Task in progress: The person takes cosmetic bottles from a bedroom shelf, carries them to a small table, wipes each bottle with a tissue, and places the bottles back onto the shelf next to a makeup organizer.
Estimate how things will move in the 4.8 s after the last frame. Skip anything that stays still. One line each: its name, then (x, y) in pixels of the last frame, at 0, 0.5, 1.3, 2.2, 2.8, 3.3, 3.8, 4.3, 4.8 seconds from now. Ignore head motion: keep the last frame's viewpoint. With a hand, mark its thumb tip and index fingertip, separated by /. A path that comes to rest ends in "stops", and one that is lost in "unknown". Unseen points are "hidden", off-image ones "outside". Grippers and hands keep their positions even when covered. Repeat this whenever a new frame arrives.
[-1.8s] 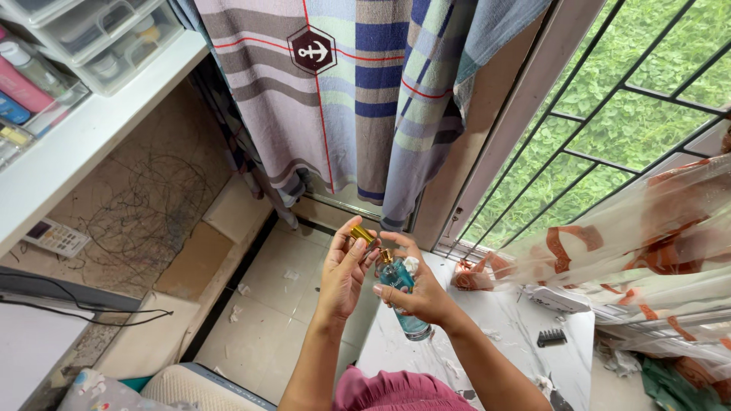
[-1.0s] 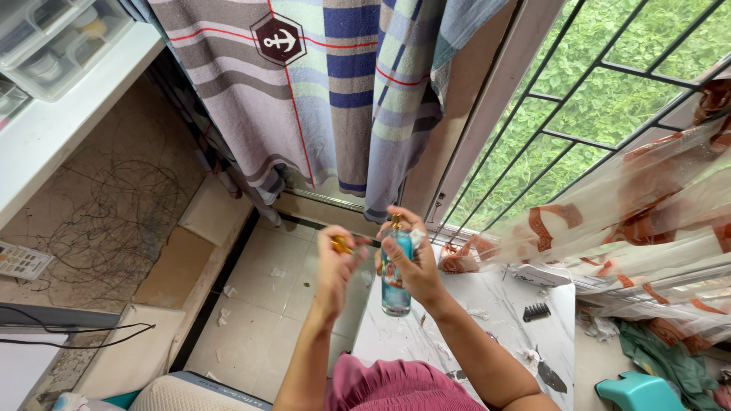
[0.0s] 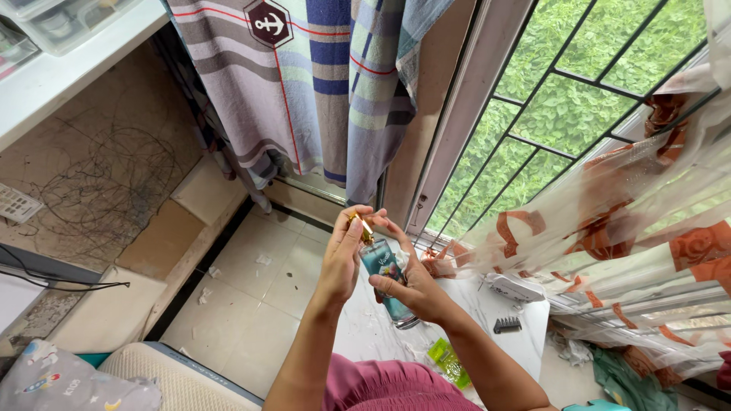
blue glass perfume bottle: (388, 281) (405, 264) (401, 274) (403, 265) (392, 254) (394, 271) (389, 268) (375, 268) (371, 268)
gold bottle cap: (362, 229) (394, 217) (422, 221) (425, 220) (406, 216) (404, 221) (404, 228) (392, 231) (391, 230)
crumpled white tissue: (402, 259) (420, 252) (430, 256) (418, 253) (411, 252) (412, 236) (425, 228) (393, 258) (381, 255)
left hand: (355, 221)/(370, 210) (379, 247)/(381, 219) (382, 258)/(425, 279) (399, 269)/(407, 259) (397, 267)/(382, 239) (385, 269)/(395, 256) (391, 274)/(387, 251) (391, 281)/(369, 244) (387, 279)/(364, 241)
right hand: (373, 282)/(385, 222) (391, 266)/(407, 214) (440, 228)/(409, 189) (425, 226)/(401, 196) (416, 241)/(413, 205) (411, 248)/(414, 211) (422, 241)/(420, 230) (396, 264)/(397, 256) (384, 265)/(383, 258)

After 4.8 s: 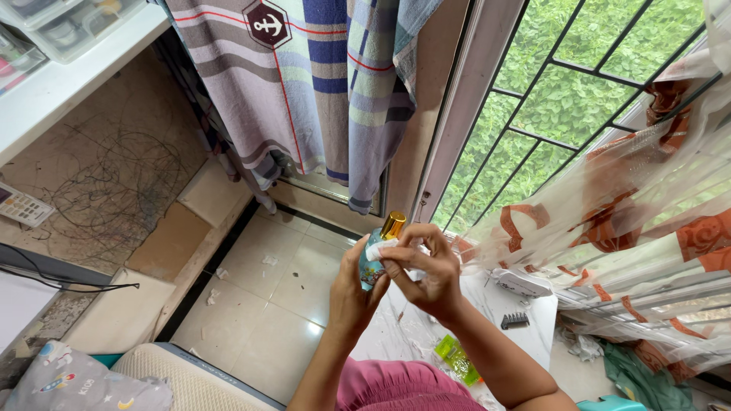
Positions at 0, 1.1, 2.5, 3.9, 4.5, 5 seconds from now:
blue glass perfume bottle: (373, 263) (369, 280) (373, 283) (371, 275) (371, 276) (367, 287)
gold bottle cap: (393, 225) (378, 226) (376, 228) (383, 226) (384, 225) (372, 232)
crumpled white tissue: (383, 249) (391, 232) (383, 242) (407, 220) (380, 237) (392, 237)
left hand: (390, 274)/(366, 236) (364, 268)/(374, 248) (378, 267)/(378, 246) (374, 257)/(382, 238) (377, 257)/(383, 240) (352, 254)/(368, 236)
right hand: (386, 259)/(384, 251) (407, 234)/(401, 228) (402, 248)/(391, 243) (417, 226)/(409, 218) (402, 241)/(385, 234) (408, 244)/(392, 240)

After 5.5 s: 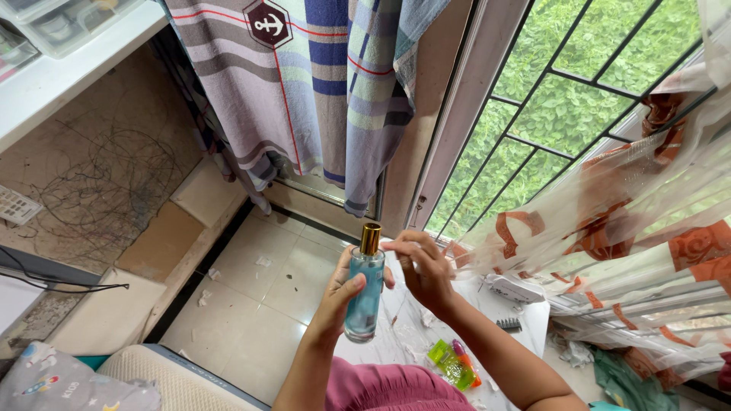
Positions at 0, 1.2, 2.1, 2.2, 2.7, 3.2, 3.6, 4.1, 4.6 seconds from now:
blue glass perfume bottle: (364, 293) (335, 261) (339, 273) (366, 284) (373, 292) (366, 298) (362, 303) (360, 289) (361, 290)
gold bottle cap: (370, 239) (313, 210) (291, 236) (345, 239) (375, 252) (377, 243) (364, 252) (363, 235) (361, 233)
crumpled white tissue: (387, 244) (351, 283) (384, 248) (384, 237) (363, 237) (371, 267) (376, 266) (354, 295) (371, 259)
left hand: (362, 276)/(372, 253) (320, 240)/(339, 224) (310, 260)/(324, 236) (357, 267)/(360, 243) (384, 279)/(377, 255) (353, 268)/(369, 259) (342, 273)/(367, 261) (340, 254)/(373, 257) (334, 250)/(371, 255)
right hand: (399, 248)/(391, 241) (367, 291)/(354, 282) (385, 265)/(388, 244) (391, 250)/(386, 228) (386, 247)/(372, 237) (387, 278)/(371, 273) (387, 268)/(380, 268) (375, 301)/(360, 301) (383, 279)/(369, 272)

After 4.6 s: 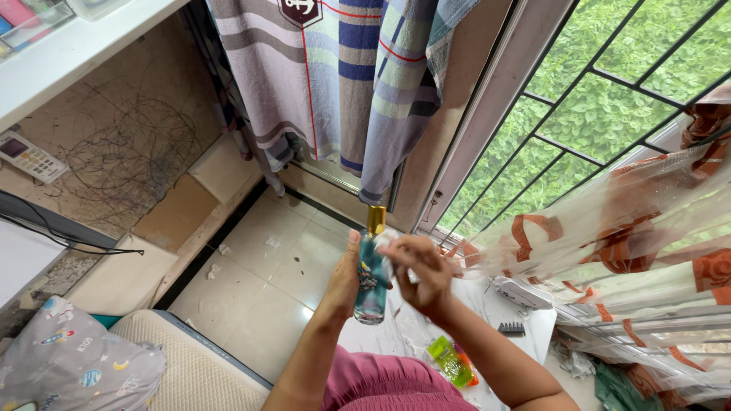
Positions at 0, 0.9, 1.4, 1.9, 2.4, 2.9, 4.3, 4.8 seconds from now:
blue glass perfume bottle: (371, 277) (335, 247) (338, 231) (333, 221) (294, 214) (278, 213) (330, 235) (385, 245)
gold bottle cap: (376, 220) (285, 213) (284, 198) (339, 162) (313, 170) (293, 181) (354, 197) (403, 227)
crumpled white tissue: (385, 248) (371, 287) (387, 273) (322, 166) (298, 181) (279, 161) (370, 216) (411, 251)
left hand: (347, 235)/(384, 244) (285, 232)/(318, 221) (287, 216)/(321, 203) (316, 186)/(336, 184) (284, 178)/(309, 186) (293, 195)/(304, 172) (346, 216)/(342, 173) (411, 268)/(388, 197)
right hand: (394, 268)/(382, 261) (368, 286)/(377, 278) (371, 265)/(383, 256) (339, 185)/(325, 173) (310, 189)/(301, 183) (287, 167)/(275, 152) (369, 217)/(393, 207) (409, 258)/(417, 236)

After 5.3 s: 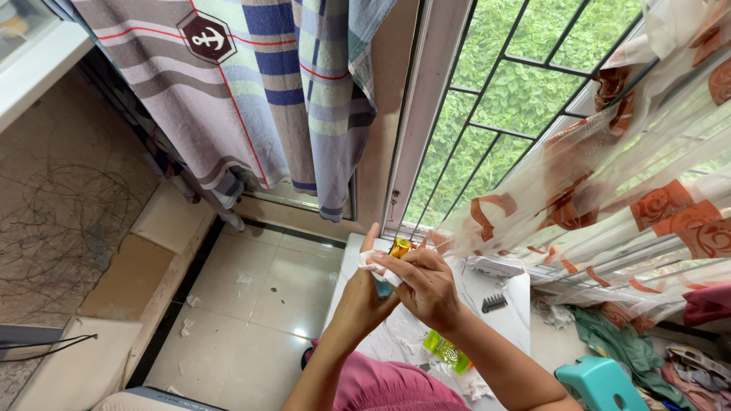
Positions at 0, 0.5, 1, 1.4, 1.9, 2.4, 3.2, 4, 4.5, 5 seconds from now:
blue glass perfume bottle: (384, 285) (371, 264) (359, 290) (350, 294) (352, 257) (327, 248) (340, 258) (376, 301) (357, 290) (359, 275)
gold bottle cap: (399, 249) (385, 235) (364, 236) (358, 239) (346, 215) (283, 225) (295, 223) (375, 262) (360, 236) (372, 232)
crumpled white tissue: (378, 265) (384, 253) (391, 249) (382, 248) (352, 294) (361, 273) (370, 261) (370, 243) (375, 239) (361, 223)
left hand: (402, 286)/(382, 232) (399, 274)/(364, 211) (371, 272)/(354, 222) (350, 267)/(355, 242) (333, 229)/(354, 216) (285, 235)/(298, 219) (296, 240)/(312, 218) (369, 267)/(372, 237) (372, 278)/(351, 242) (366, 265)/(351, 223)
right hand: (389, 279)/(382, 256) (394, 268)/(388, 250) (406, 255)/(408, 239) (394, 256)/(396, 242) (369, 295)/(346, 292) (371, 285)/(365, 269) (374, 278)/(371, 266) (369, 261)/(369, 251) (387, 251)/(384, 236) (385, 245)/(384, 206)

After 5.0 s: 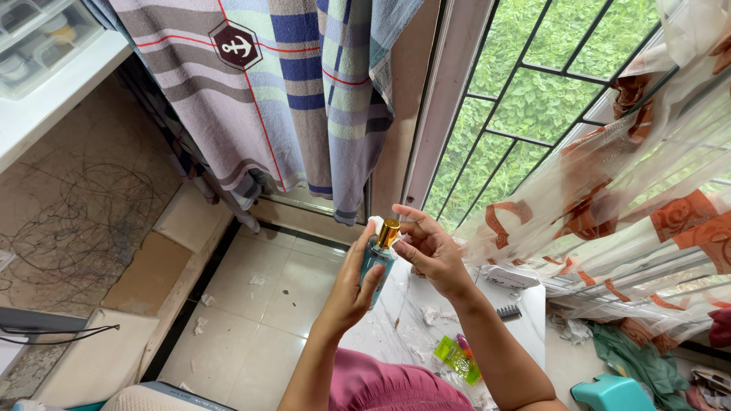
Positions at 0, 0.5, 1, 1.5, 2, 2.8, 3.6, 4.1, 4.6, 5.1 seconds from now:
blue glass perfume bottle: (373, 274) (379, 297) (380, 266) (438, 264) (446, 279) (425, 274) (391, 231) (351, 266) (360, 288) (354, 276)
gold bottle cap: (387, 233) (394, 250) (393, 236) (458, 244) (474, 264) (459, 241) (368, 181) (323, 216) (354, 238) (362, 236)
crumpled white tissue: (377, 224) (370, 248) (407, 238) (466, 231) (490, 249) (443, 276) (398, 272) (363, 273) (371, 241) (354, 226)
left hand: (381, 265)/(368, 223) (373, 273)/(369, 222) (398, 266)/(357, 214) (450, 277)/(440, 213) (457, 291)/(469, 230) (430, 248)/(461, 236) (362, 193)/(381, 183) (317, 236)/(334, 211) (350, 268)/(341, 225) (367, 269)/(334, 216)
right hand: (400, 246)/(400, 208) (402, 262)/(381, 217) (407, 248)/(412, 221) (458, 258)/(482, 219) (473, 284)/(504, 268) (419, 282)/(427, 275) (398, 277)/(397, 276) (369, 271)/(366, 259) (372, 246)/(370, 223) (375, 245)/(371, 216)

